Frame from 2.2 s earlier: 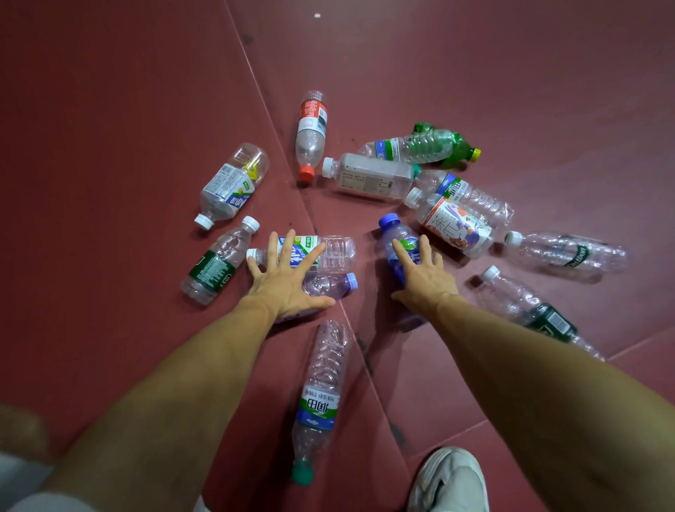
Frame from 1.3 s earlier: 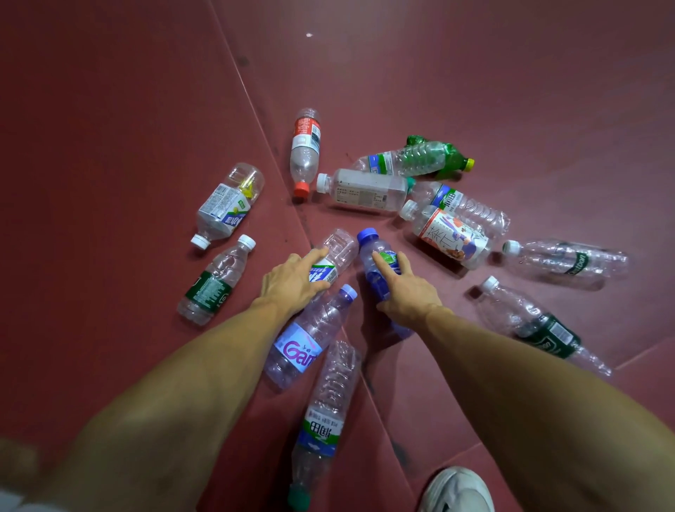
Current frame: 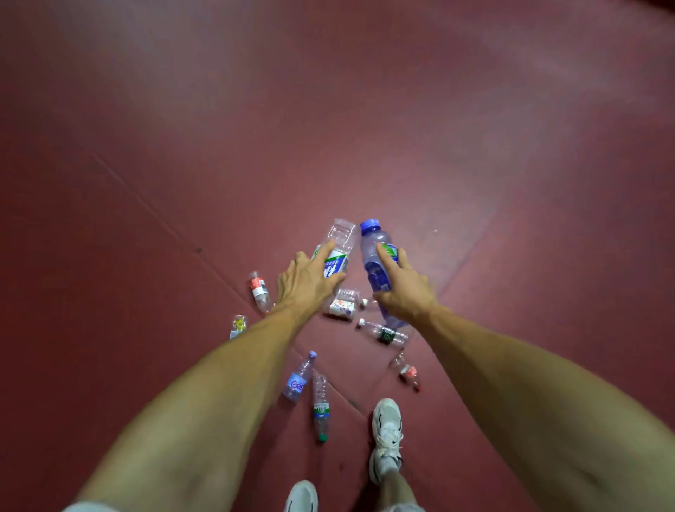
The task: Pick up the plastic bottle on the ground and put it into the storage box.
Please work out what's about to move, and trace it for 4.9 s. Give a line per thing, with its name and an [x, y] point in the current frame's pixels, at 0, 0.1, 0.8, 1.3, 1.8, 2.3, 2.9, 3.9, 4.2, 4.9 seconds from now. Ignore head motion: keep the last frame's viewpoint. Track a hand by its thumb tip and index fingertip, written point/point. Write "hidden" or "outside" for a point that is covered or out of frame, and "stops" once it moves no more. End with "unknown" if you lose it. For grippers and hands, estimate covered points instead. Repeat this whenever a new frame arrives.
clear bottle with white, blue and green label: [333, 259] [358, 266] outside hidden hidden hidden hidden hidden hidden hidden
blue bottle with blue cap: [382, 269] [412, 278] outside hidden hidden hidden hidden hidden hidden hidden
left hand: [344, 271]/[331, 239] [367, 279]/[358, 242] outside unknown
right hand: [378, 294]/[379, 246] [401, 304]/[412, 251] outside unknown

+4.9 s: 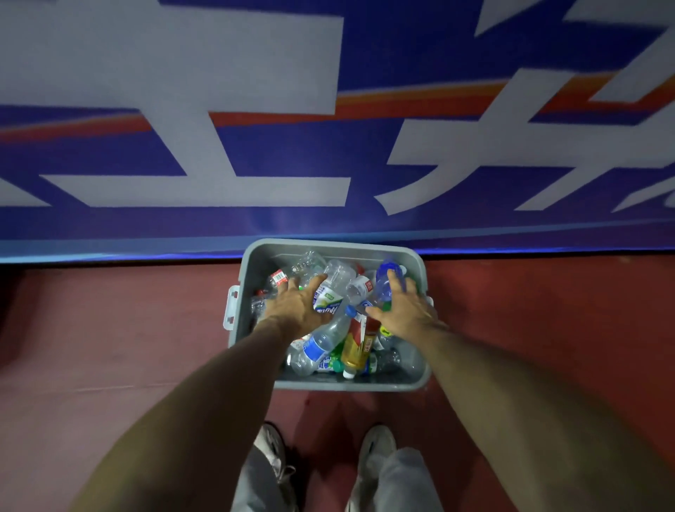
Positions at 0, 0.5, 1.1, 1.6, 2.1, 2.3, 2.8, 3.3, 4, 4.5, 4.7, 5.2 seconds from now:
left hand: [335, 316]/[326, 271] [305, 259]/[279, 200] unknown
right hand: [365, 307]/[392, 267] [358, 265]/[363, 208] unknown

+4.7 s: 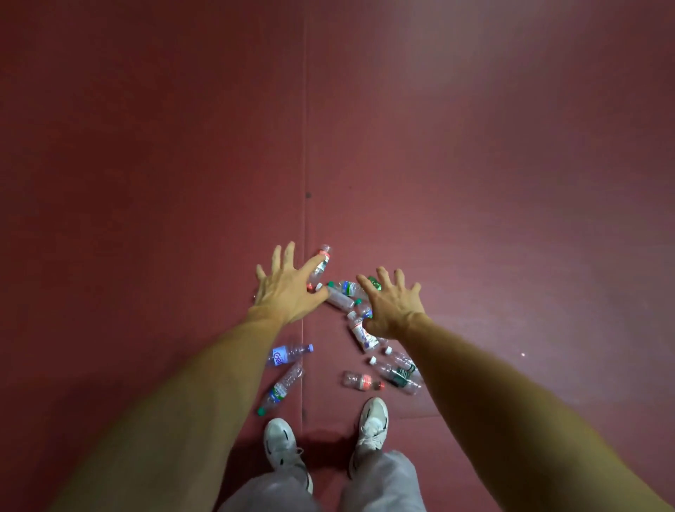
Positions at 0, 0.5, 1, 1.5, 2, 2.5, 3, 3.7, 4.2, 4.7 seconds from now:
Ganten bottle with purple cap: [287, 354] [287, 354] [287, 354] [287, 354] [307, 338] [308, 341] [311, 343] [294, 309] [137, 319] outside
white-capped bottle with red and white label: [363, 333] [363, 333] [363, 333] [363, 333] [346, 333] [341, 333] [345, 336] [339, 315] [228, 285] hidden
left hand: [323, 286]/[323, 252] [321, 344]/[316, 318] [310, 354]/[303, 335] [324, 336]/[317, 322] [315, 342]/[310, 325] [311, 349]/[307, 327] [313, 353]/[312, 329] [301, 323]/[291, 294] [162, 339]/[115, 296] unknown
right hand: [366, 320]/[360, 274] [340, 345]/[333, 313] [322, 344]/[313, 320] [341, 335]/[345, 313] [338, 338]/[338, 319] [339, 345]/[331, 322] [347, 348]/[339, 323] [337, 333]/[333, 294] [240, 314]/[197, 244] unknown

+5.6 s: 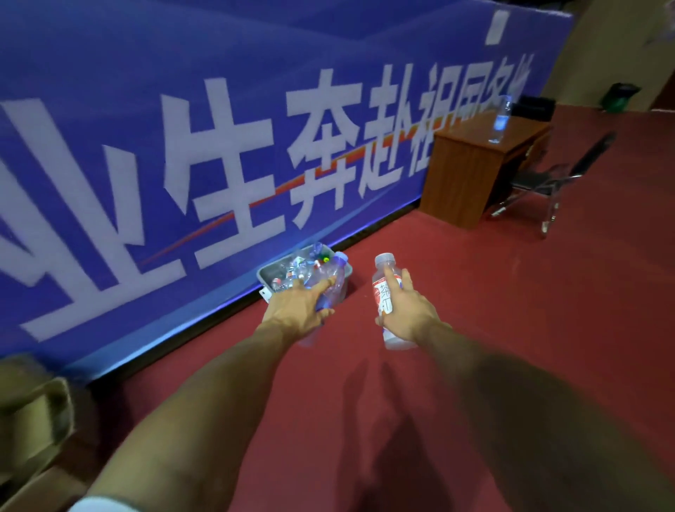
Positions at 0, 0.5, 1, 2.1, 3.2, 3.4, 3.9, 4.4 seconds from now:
Ganten bottle with purple cap: [325, 292] [276, 214] [256, 179] [266, 214] [272, 263] [272, 263] hidden hidden
white-capped bottle with red and white label: [391, 301] [330, 233] [299, 201] [300, 227] [284, 295] stops
left hand: [333, 307]/[331, 277] [286, 221]/[282, 204] [261, 184]/[260, 174] [266, 221]/[271, 214] [267, 286]/[267, 273] [267, 278]/[268, 269] [274, 215]/[280, 206] [286, 169]/[299, 159]
right hand: [378, 321]/[386, 264] [321, 238]/[320, 200] [290, 204]/[293, 175] [287, 223]/[297, 207] [275, 290]/[285, 277] [277, 284]/[286, 270] [281, 219]/[296, 210] [294, 183]/[315, 175]

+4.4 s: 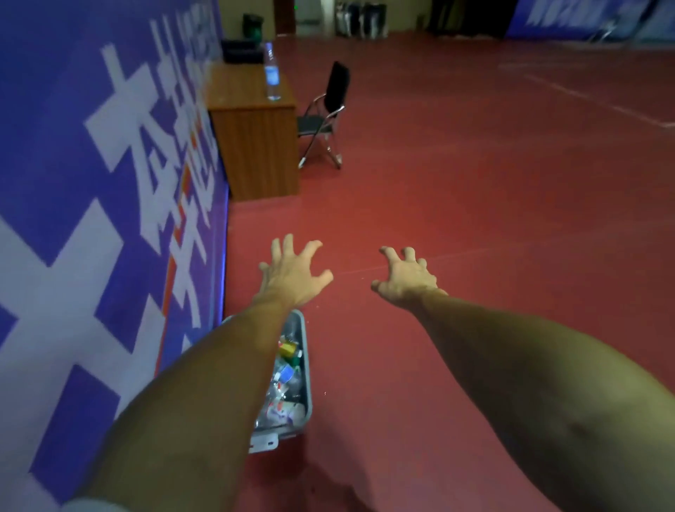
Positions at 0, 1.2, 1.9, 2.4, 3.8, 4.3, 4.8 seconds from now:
left hand: [328, 271]/[318, 241] outside outside outside outside outside outside
right hand: [372, 281]/[382, 247] outside outside outside outside outside outside

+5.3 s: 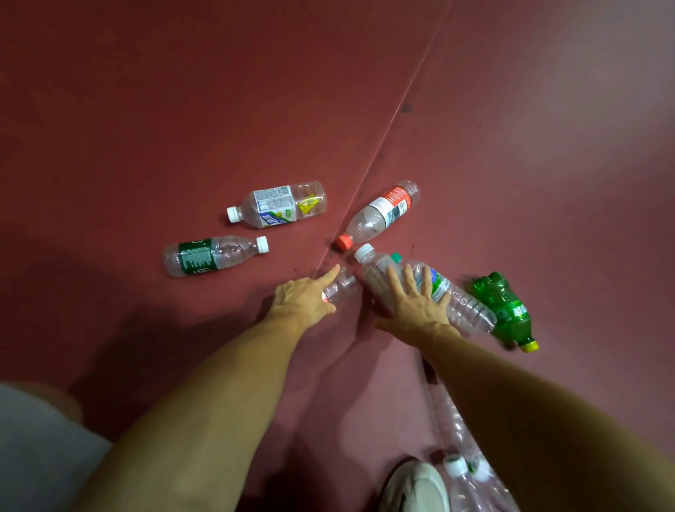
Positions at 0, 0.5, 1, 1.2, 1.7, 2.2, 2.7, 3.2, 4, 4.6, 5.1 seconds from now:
small cola bottle with red cap: [326, 292] [297, 302] [285, 301] [287, 301] [290, 301] [268, 212] hidden hidden hidden hidden hidden
square frosted bottle with white label: [382, 280] [374, 294] [356, 307] [360, 299] [361, 302] [372, 257] hidden hidden hidden hidden hidden
left hand: [336, 301]/[337, 260] [311, 305]/[308, 259] [304, 311]/[307, 265] [305, 313]/[308, 265] [307, 313]/[311, 266] [306, 257]/[303, 199] unknown
right hand: [370, 318]/[391, 263] [368, 290]/[383, 262] [344, 333]/[360, 265] [342, 335]/[354, 269] [344, 333]/[350, 270] [355, 285]/[350, 221] unknown

